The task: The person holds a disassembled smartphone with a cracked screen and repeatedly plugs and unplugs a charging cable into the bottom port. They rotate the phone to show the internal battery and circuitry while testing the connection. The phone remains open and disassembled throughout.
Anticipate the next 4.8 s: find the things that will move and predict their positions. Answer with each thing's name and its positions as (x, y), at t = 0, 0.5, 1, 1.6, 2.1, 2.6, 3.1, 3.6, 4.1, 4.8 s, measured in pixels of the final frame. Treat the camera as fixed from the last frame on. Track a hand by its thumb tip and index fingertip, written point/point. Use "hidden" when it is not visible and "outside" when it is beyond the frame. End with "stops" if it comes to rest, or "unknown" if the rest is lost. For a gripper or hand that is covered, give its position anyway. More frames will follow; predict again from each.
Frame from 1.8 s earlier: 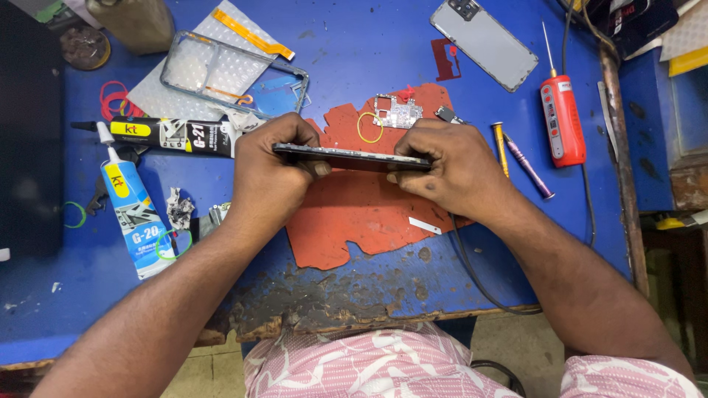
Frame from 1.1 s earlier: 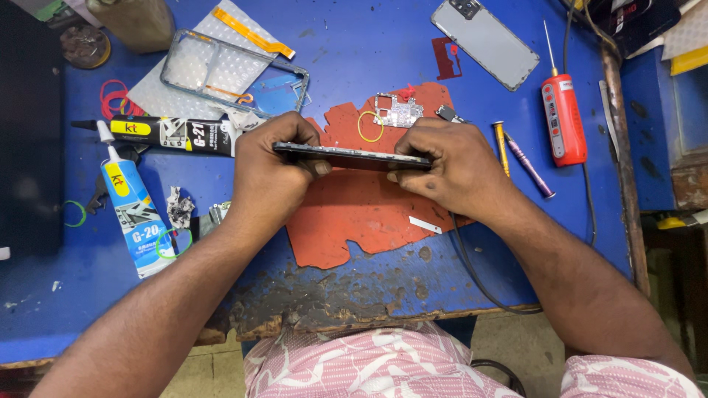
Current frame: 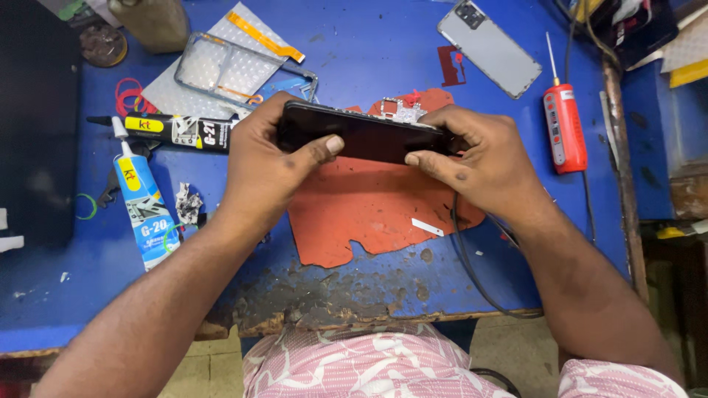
black disassembled smartphone: (365, 134) (352, 111) (312, 113) (301, 105) (292, 100) (297, 97) (306, 102) (303, 102) (252, 94) (258, 97)
black charging cable: (465, 263) (455, 260) (448, 259) (446, 264) (444, 267) (433, 265) (433, 269) (434, 266) (414, 249) (402, 257)
small flat metal blade: (427, 227) (427, 227) (427, 227) (427, 227) (427, 227) (427, 227) (427, 227) (427, 227) (427, 227) (442, 168)
left hand: (338, 143)/(323, 128) (347, 151)/(329, 116) (344, 147)/(345, 157) (344, 150)/(337, 127) (333, 144)/(325, 124) (325, 130)/(323, 104) (336, 140)/(333, 120) (345, 150)/(338, 134) (291, 131)/(291, 102) (303, 144)/(291, 110)
right hand: (414, 160)/(422, 136) (411, 150)/(425, 137) (394, 162)/(405, 134) (382, 173)/(385, 143) (388, 168)/(397, 157) (387, 173)/(394, 154) (384, 170)/(393, 153) (379, 171)/(391, 158) (449, 178)/(447, 167) (428, 230)/(430, 217)

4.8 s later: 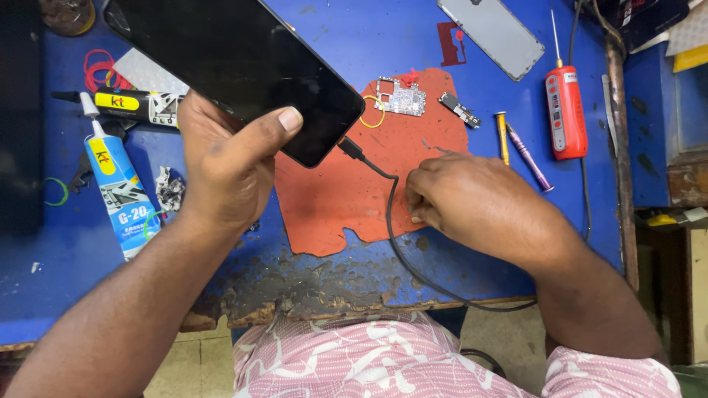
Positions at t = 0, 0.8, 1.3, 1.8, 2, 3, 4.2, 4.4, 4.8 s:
black disassembled smartphone: (236, 64) (250, 61) (290, 68) (244, 47) (312, 85) (344, 92) (346, 94) stops
black charging cable: (394, 243) (388, 244) (386, 243) (415, 230) (415, 247) (423, 256) stops
small flat metal blade: (436, 149) hidden hidden (465, 125) stops
left hand: (288, 119)/(274, 81) (299, 121)/(293, 82) (333, 132)/(336, 100) (285, 101)/(279, 64) (335, 142)/(339, 106) (340, 139)/(340, 90) (343, 142)/(343, 93) (343, 142)/(344, 97) (344, 143)/(345, 99)
right hand: (419, 215)/(421, 201) (441, 186)/(419, 174) (432, 109)/(428, 96) (403, 254)/(351, 198) (403, 226)/(366, 186) (383, 172)/(370, 144) stops

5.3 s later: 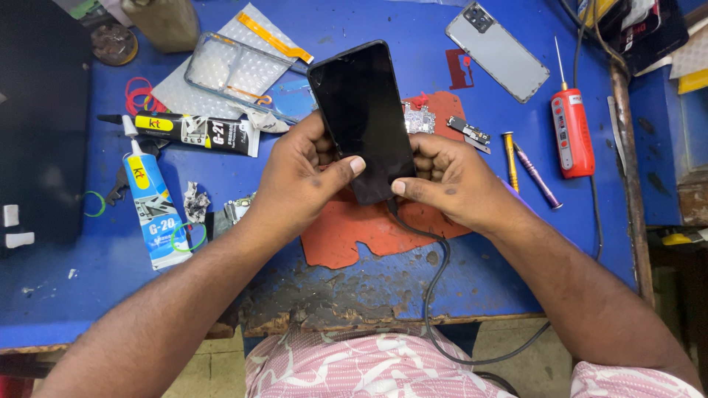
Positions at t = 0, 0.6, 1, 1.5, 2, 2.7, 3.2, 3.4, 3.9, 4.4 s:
black disassembled smartphone: (362, 122) (361, 122) (362, 123) (360, 123) (369, 112) (319, 138) (318, 139) (319, 140) (343, 116) (354, 128)
black charging cable: (437, 275) (438, 275) (438, 277) (437, 277) (438, 276) (410, 288) (409, 291) (411, 292) (399, 296) (405, 300)
left hand: (359, 164)/(360, 123) (360, 165)/(361, 125) (360, 165)/(362, 125) (359, 166)/(360, 126) (354, 154)/(346, 116) (346, 169)/(360, 108) (345, 172)/(361, 110) (349, 170)/(363, 116) (372, 198)/(363, 130) (364, 205)/(371, 144)
right hand: (397, 186)/(383, 158) (396, 188)/(384, 160) (396, 189)/(384, 162) (396, 188)/(383, 158) (404, 180)/(396, 149) (408, 181)/(400, 172) (412, 174)/(408, 165) (407, 179)/(407, 168) (381, 204)/(396, 177) (384, 198)/(395, 191)

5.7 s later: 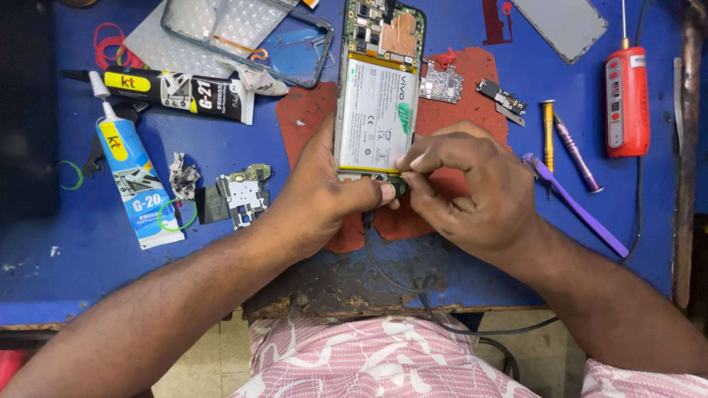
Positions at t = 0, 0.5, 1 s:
left hand: (388, 188)/(386, 120) (391, 171)/(385, 122) (386, 168)/(383, 125)
right hand: (406, 171)/(428, 155) (413, 170)/(428, 147) (428, 172)/(410, 157)

